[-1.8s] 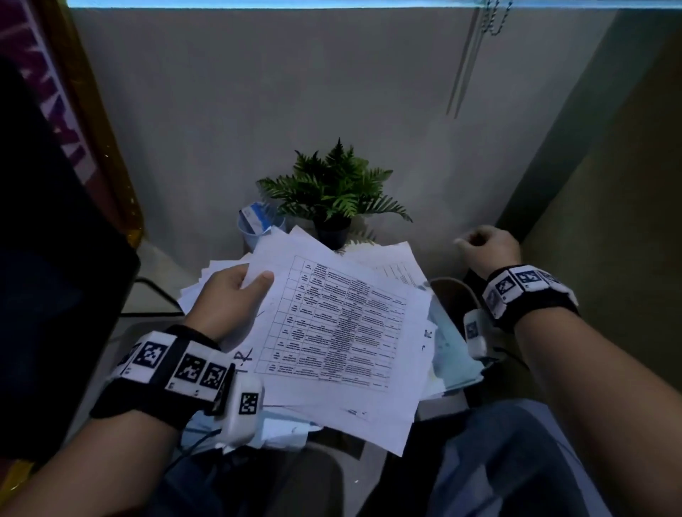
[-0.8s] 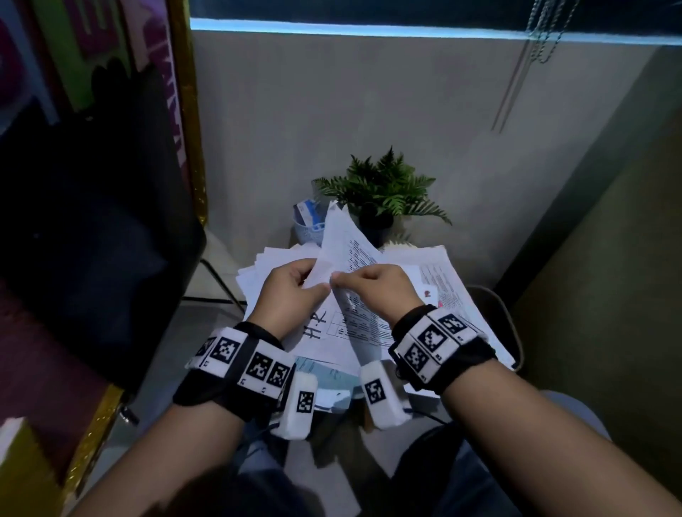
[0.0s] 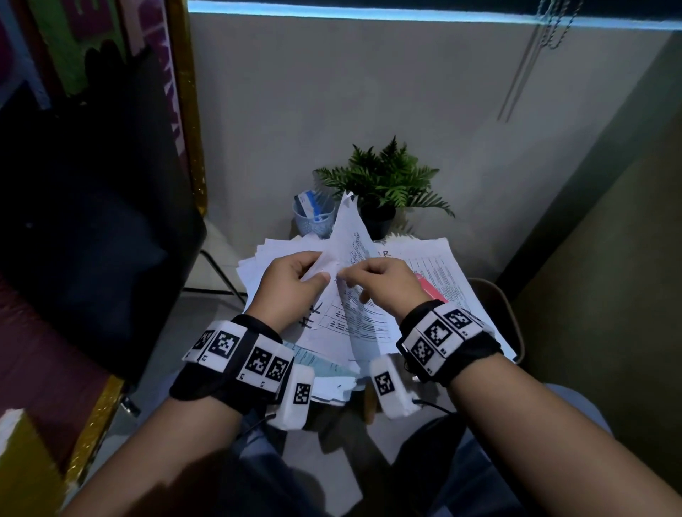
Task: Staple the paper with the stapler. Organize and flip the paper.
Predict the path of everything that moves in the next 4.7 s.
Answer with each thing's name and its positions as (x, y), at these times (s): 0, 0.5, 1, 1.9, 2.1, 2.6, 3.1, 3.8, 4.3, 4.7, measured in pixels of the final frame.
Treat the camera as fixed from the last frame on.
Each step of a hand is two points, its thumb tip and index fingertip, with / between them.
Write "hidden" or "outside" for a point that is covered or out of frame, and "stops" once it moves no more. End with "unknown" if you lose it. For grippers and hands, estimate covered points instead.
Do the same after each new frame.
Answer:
printed sheets marked HR: (356, 298) (360, 298) (356, 298) (354, 285) (356, 277) (355, 252) (353, 247) (335, 260) (339, 249) (353, 249)
left hand: (327, 270)/(339, 255) (327, 271)/(335, 256) (325, 270)/(335, 257) (302, 250)/(306, 236) (306, 241)/(310, 229) (334, 194)/(323, 203) (293, 217)/(291, 217) (298, 243)/(266, 228) (305, 213)/(308, 203) (275, 244)/(209, 214)
right hand: (341, 271)/(343, 281) (345, 274)/(345, 283) (343, 272)/(344, 276) (534, 237)/(526, 235) (515, 230)/(500, 221) (388, 226)/(390, 208) (406, 203)/(421, 184) (388, 233)/(401, 220) (387, 200)/(419, 129) (436, 208)/(439, 201)

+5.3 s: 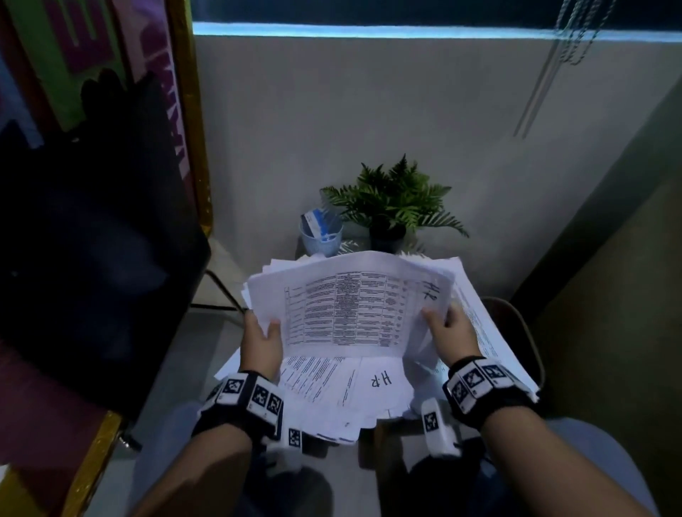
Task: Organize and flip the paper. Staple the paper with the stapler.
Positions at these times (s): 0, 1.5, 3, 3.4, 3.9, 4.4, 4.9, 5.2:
red stapler: hidden (445, 301) (495, 260) (444, 314) (476, 312) (461, 308) (419, 299) (458, 288)
printed sheets marked HR: (346, 309) (356, 343) (362, 339) (384, 324) (435, 327) (437, 308) stops
printed sheets with unmarked top: (314, 378) hidden hidden hidden (318, 341) (316, 339) (345, 302) (374, 313)
left hand: (273, 319)/(264, 306) (360, 283)/(369, 270) (324, 271)/(317, 262) (324, 270)/(313, 268) (300, 321)/(272, 309) (285, 307)/(276, 307) (302, 299)/(290, 300) (330, 294)/(291, 264)
right hand: (428, 308)/(427, 305) (441, 307)/(455, 309) (515, 233)/(486, 242) (426, 284)/(422, 308) (460, 291)/(467, 309) (443, 285)/(451, 308) (399, 276)/(398, 289) (437, 254)/(434, 274)

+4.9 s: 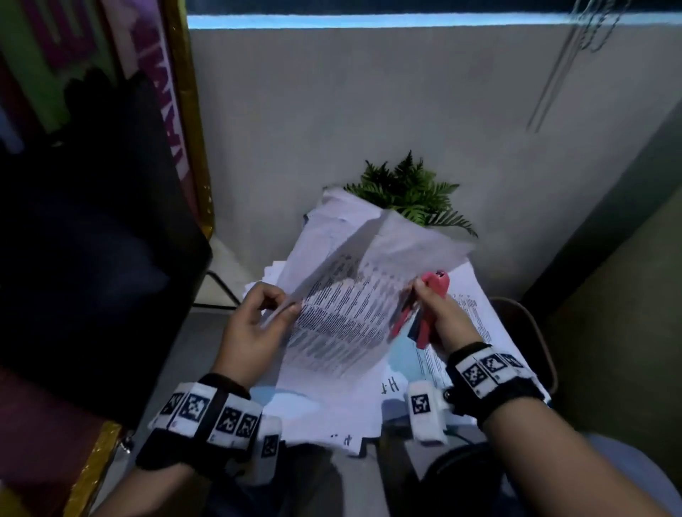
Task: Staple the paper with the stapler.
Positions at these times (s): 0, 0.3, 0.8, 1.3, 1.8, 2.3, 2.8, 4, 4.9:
red stapler: (424, 306) (466, 295) (433, 332) (388, 315) (397, 315) (382, 310) (378, 306) (378, 317) (349, 316)
printed sheets with unmarked top: (346, 309) (376, 320) (369, 383) (367, 393) (378, 399) (374, 399) stops
left hand: (302, 306)/(288, 308) (330, 302)/(291, 269) (323, 371)/(306, 347) (356, 336)/(356, 312) (367, 348)/(367, 309) (366, 348)/(366, 312) (365, 351)/(366, 313) (326, 345)/(332, 321) (320, 350)/(338, 322)
right hand: (403, 282)/(402, 294) (444, 259)/(440, 279) (413, 323)/(426, 328) (377, 317)/(395, 320) (392, 318)/(403, 316) (379, 313)/(389, 308) (376, 311)/(387, 305) (374, 323)/(385, 314) (345, 321)/(359, 316)

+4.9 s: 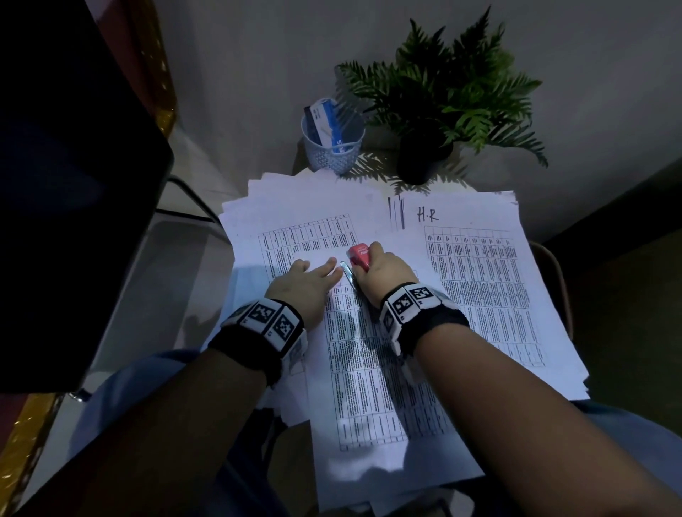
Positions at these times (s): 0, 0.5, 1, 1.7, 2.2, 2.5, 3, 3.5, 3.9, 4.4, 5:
red stapler: (359, 258) (362, 257) (378, 267) (455, 284) (521, 298) stops
printed sheets with unmarked top: (378, 362) (381, 361) (382, 360) (390, 357) (413, 362) (417, 376) (423, 400) (421, 405) (427, 409) (396, 391) (429, 374)
left hand: (319, 296)/(343, 262) (317, 294)/(345, 261) (330, 293)/(346, 265) (357, 276)/(352, 247) (381, 292)/(404, 261) (407, 293)/(414, 275) (411, 261)/(401, 247) (413, 257)/(401, 264) (413, 261)/(408, 308) (388, 256)/(382, 260) (403, 233)/(392, 231)
right hand: (353, 263)/(369, 256) (356, 261)/(371, 255) (372, 273)/(385, 264) (445, 253)/(455, 253) (430, 256)/(425, 263) (438, 272)/(427, 283) (442, 277)/(450, 286) (440, 271)/(445, 282) (442, 277)/(446, 288) (509, 235)/(509, 247) outside

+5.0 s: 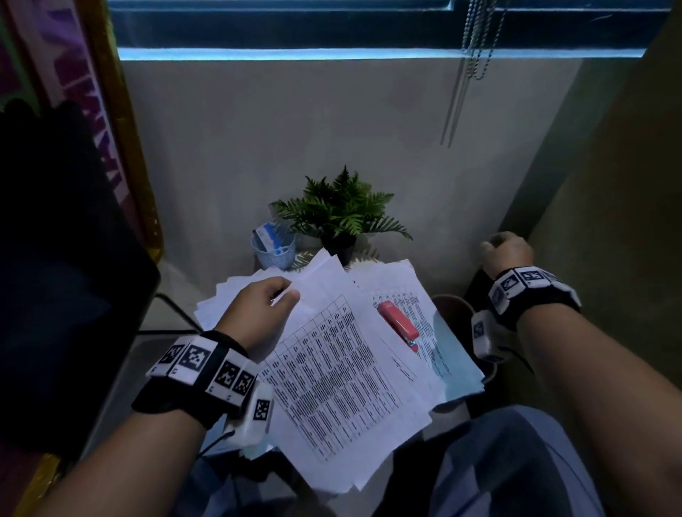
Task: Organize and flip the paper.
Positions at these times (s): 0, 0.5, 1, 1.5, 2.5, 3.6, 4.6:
printed sheets with unmarked top: (332, 373) (330, 371) (327, 343) (319, 337) (319, 343) (308, 318) (275, 305)
left hand: (295, 285)/(295, 288) (306, 284)/(314, 286) (275, 321)/(285, 304) (281, 323)/(294, 298) (281, 304)/(290, 287) (259, 281)/(262, 271) (199, 229)/(217, 201)
right hand: (489, 246)/(491, 244) (363, 296)/(367, 269) (348, 255)/(357, 252) (290, 320)/(294, 324) (300, 302)/(304, 302) (486, 242)/(474, 231) (324, 271)/(331, 241)

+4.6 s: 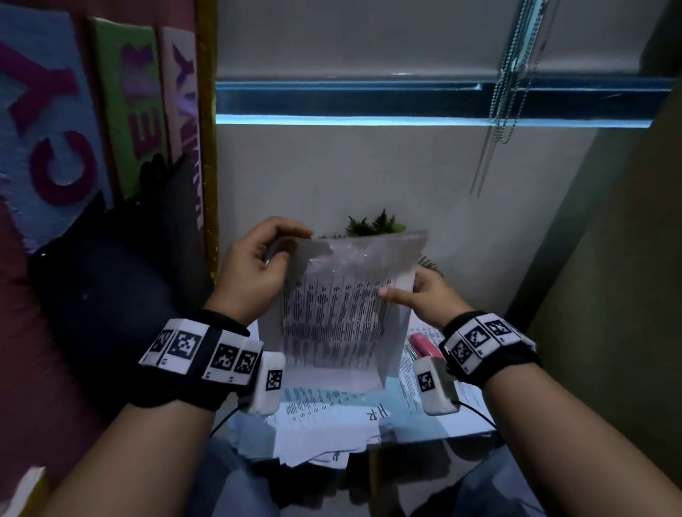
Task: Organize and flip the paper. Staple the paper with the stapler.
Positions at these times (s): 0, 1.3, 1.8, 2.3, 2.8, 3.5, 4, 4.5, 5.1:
red stapler: (424, 346) (424, 346) (424, 346) (424, 346) (424, 346) (424, 346) (424, 346) (416, 342) (422, 296)
printed sheets with unmarked top: (336, 314) (339, 277) (342, 304) (345, 315) (346, 336) (330, 346) (334, 375) (338, 374) (340, 370)
left hand: (288, 250)/(311, 229) (289, 274)/(283, 257) (297, 302)/(294, 297) (270, 302)/(256, 271) (278, 336)/(263, 320) (271, 310)/(231, 281) (351, 318)/(364, 305) (348, 324)/(354, 319) (352, 323)/(359, 309)
right hand: (374, 292)/(379, 269) (389, 270)/(391, 263) (374, 292)/(417, 260) (408, 279)/(409, 268) (403, 324)/(416, 316) (399, 321)/(396, 316) (379, 346)/(378, 339) (413, 347)/(426, 339) (439, 267)/(420, 281)

